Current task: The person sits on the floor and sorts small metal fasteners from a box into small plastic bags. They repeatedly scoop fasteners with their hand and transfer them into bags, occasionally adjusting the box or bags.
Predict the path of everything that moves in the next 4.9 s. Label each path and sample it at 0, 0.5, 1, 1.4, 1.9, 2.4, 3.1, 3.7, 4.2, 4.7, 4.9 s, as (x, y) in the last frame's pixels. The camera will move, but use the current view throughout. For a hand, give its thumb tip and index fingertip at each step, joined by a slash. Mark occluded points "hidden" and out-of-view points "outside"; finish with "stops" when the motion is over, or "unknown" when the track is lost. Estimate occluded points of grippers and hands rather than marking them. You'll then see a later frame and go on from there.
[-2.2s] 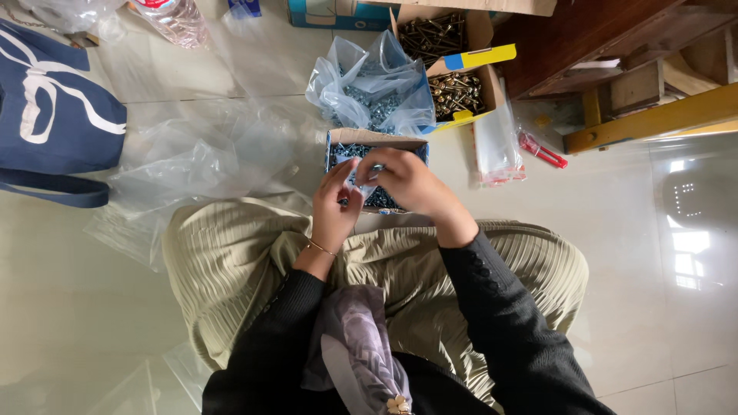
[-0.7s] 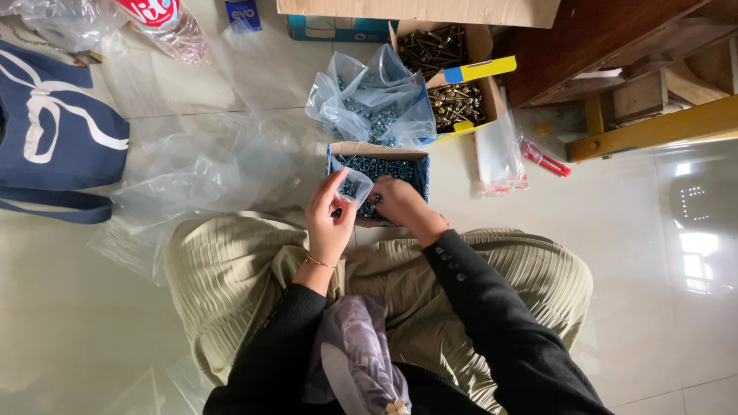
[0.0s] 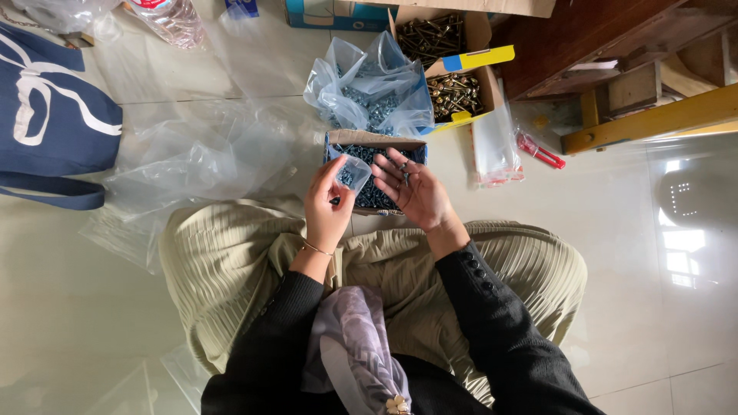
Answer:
handful of bluish screws: hidden hidden hidden hidden (384, 181) (394, 172) (397, 169) (399, 169) (398, 171) stops
right hand: (409, 164)/(389, 152) (368, 160)/(347, 148) (363, 207)/(358, 154) (370, 195)/(367, 176) (380, 190)/(377, 179) (411, 161)/(392, 148) (416, 171)/(396, 143) (418, 161)/(397, 139) (417, 161)/(395, 143) (415, 163)/(395, 145) (414, 169)/(400, 153)

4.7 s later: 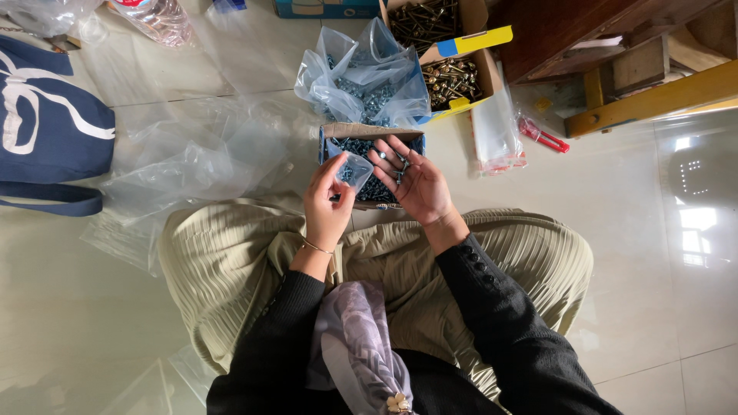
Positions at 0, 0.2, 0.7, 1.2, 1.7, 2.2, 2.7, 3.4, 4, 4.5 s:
handful of bluish screws: hidden hidden hidden hidden hidden hidden hidden (396, 177) (404, 164) (403, 163)
right hand: (411, 155)/(390, 138) (411, 161)/(397, 145) (389, 177)/(373, 156) (367, 171)/(337, 171) (384, 186)/(372, 170) (385, 193)/(377, 191) (383, 192)/(380, 198) (400, 174)/(391, 163) (417, 159)/(396, 138) (416, 164)/(396, 139)

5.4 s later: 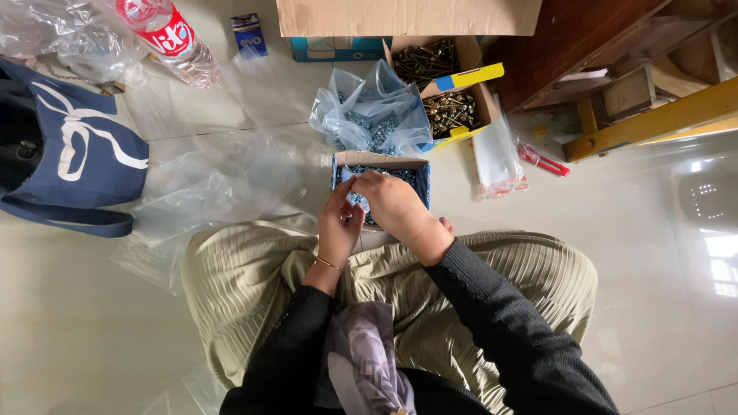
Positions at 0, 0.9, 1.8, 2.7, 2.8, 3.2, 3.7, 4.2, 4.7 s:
small clear plastic bag of screws: (356, 198) (362, 194) (363, 194) (358, 193) (357, 193) (356, 196) (356, 201) (353, 189) (387, 162)
left hand: (355, 206)/(353, 177) (354, 206)/(353, 176) (356, 209)/(356, 179) (354, 207)/(354, 176) (353, 207)/(353, 176) (350, 205)/(350, 178) (344, 204)/(342, 175) (342, 202)/(334, 173) (339, 203)/(322, 174)
right hand: (373, 191)/(353, 193) (398, 216)/(384, 214) (391, 215)/(389, 216) (411, 172)/(386, 165) (409, 173)/(386, 166) (380, 193)/(364, 183) (364, 192)/(339, 196) (377, 188)/(361, 164) (393, 149)/(390, 153)

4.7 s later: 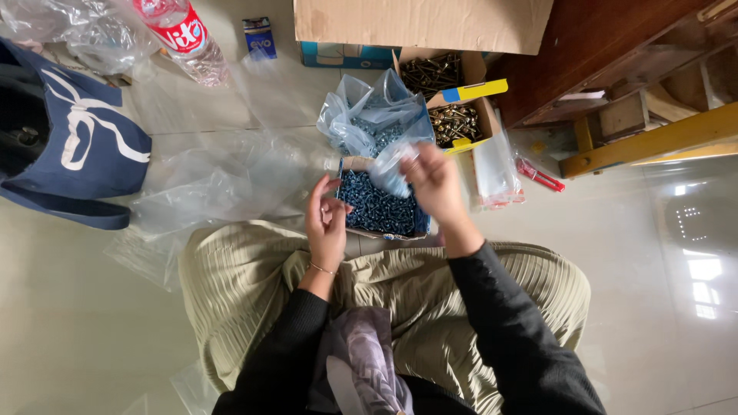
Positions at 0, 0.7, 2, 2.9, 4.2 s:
small clear plastic bag of screws: (391, 168) (392, 139) stops
small empty clear plastic bag: hidden hidden (325, 185) (357, 206) (362, 212)
small empty clear plastic bag: hidden hidden hidden (398, 262) (381, 316)
left hand: (343, 206)/(328, 177) (384, 245)/(389, 245) (324, 167)/(317, 173) (328, 178)/(317, 168) (346, 201)/(351, 194)
right hand: (400, 155)/(397, 159) (422, 177)/(415, 162) (407, 212)/(402, 197) (412, 334)/(378, 325) (371, 296)/(368, 287)

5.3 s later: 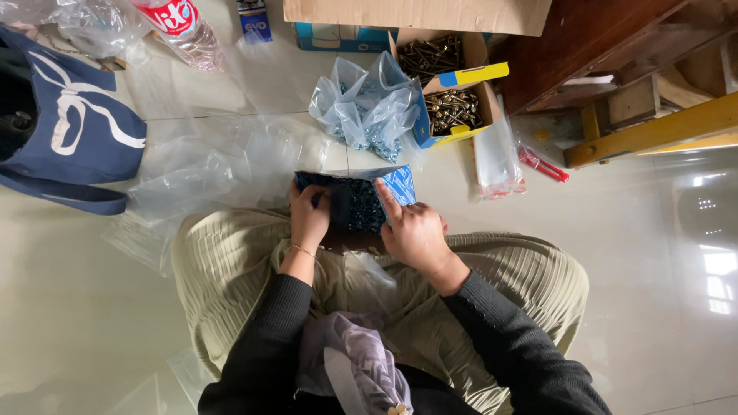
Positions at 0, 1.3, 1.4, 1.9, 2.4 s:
blue cardboard box of bluish screws: (355, 205) (381, 195) stops
small empty clear plastic bag: (336, 205) (366, 195) (365, 195) (360, 202) (359, 197)
left hand: (327, 194)/(327, 191) (348, 198)/(360, 188) stops
right hand: (390, 225)/(382, 177) (389, 221)/(386, 188) (389, 219)/(387, 189) (388, 205)/(384, 191) (421, 170)/(396, 164)

